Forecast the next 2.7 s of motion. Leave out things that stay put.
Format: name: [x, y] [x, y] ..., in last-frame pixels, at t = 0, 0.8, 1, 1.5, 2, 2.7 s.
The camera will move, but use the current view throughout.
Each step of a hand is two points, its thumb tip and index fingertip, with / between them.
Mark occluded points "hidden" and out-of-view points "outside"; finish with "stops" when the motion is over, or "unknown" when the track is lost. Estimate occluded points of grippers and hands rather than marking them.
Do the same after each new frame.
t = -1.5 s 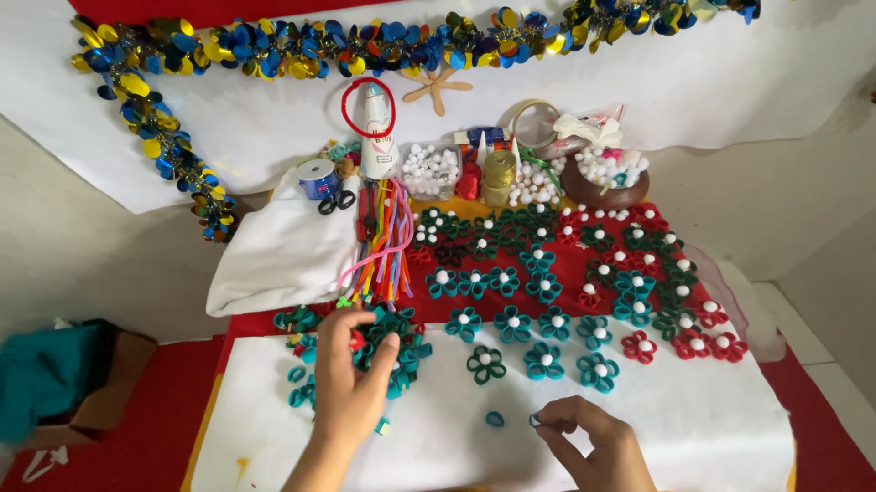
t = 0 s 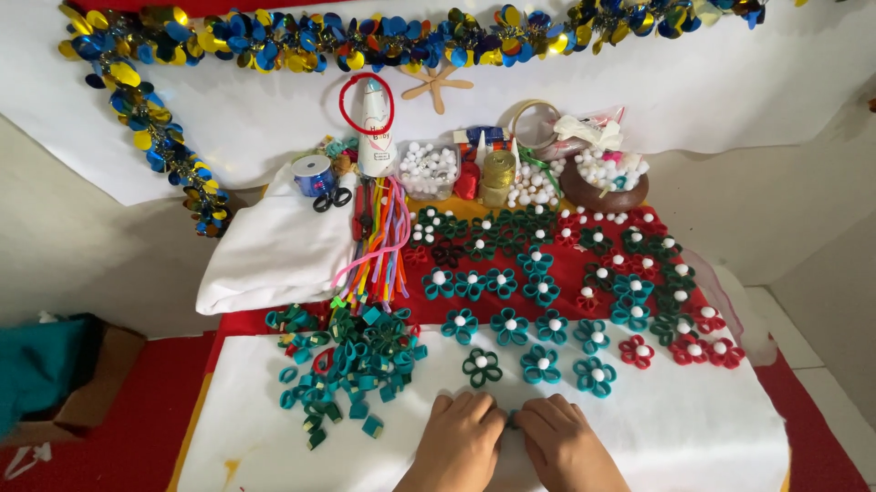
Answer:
left hand: [492, 438]/[498, 426] [497, 431]/[504, 422] [496, 430]/[504, 420] [507, 438]/[503, 398] stops
right hand: [530, 442]/[515, 423] [532, 433]/[519, 413] [528, 434]/[514, 414] [533, 436]/[527, 399] stops

